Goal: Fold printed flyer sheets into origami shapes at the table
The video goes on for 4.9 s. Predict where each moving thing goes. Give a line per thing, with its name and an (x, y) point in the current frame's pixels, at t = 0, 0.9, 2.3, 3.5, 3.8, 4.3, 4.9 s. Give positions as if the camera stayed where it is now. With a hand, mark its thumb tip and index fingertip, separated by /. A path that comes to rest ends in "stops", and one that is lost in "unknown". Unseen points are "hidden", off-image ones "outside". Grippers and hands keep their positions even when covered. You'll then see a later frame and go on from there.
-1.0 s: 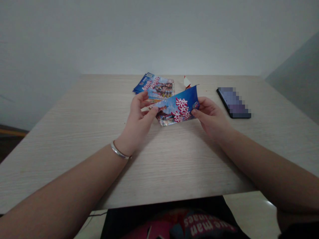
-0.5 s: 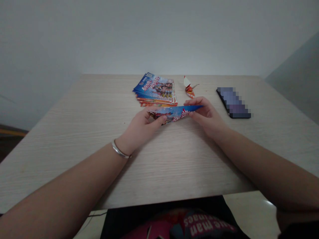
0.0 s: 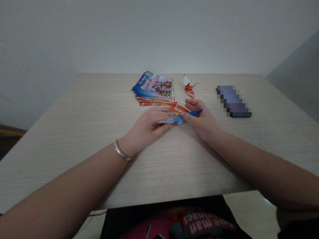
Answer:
left hand: (174, 126)/(176, 125) (170, 133)/(175, 132) (173, 129)/(170, 129) (172, 126)/(171, 123) (173, 126)/(173, 125) (175, 134)/(171, 125) (169, 115)/(170, 107)
right hand: (178, 114)/(186, 104) (181, 116)/(183, 103) (181, 115)/(188, 104) (185, 109)/(188, 106) (184, 113)/(185, 105) (187, 110)/(187, 107) (191, 115)/(191, 113)

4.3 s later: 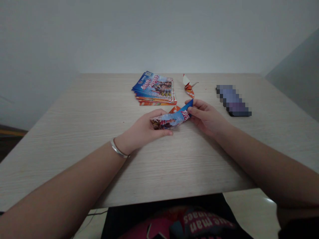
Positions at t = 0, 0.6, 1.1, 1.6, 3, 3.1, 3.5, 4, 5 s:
partly folded blue and orange flyer sheet: (174, 118) (177, 118) (178, 125) (176, 127) (177, 132) (177, 132) (173, 132) (175, 136) (169, 108)
left hand: (173, 133)/(169, 124) (167, 115)/(169, 107) (172, 127)/(168, 124) (171, 126)/(172, 120) (175, 146)/(182, 108) (175, 139)/(181, 111) (175, 135)/(180, 129) (178, 139)/(186, 136) (171, 118)/(162, 114)
right hand: (185, 110)/(185, 106) (189, 114)/(189, 112) (179, 126)/(182, 123) (176, 129)/(179, 126) (180, 136)/(181, 120) (180, 137)/(180, 119) (176, 141)/(173, 118) (177, 148)/(171, 123) (174, 123)/(173, 113)

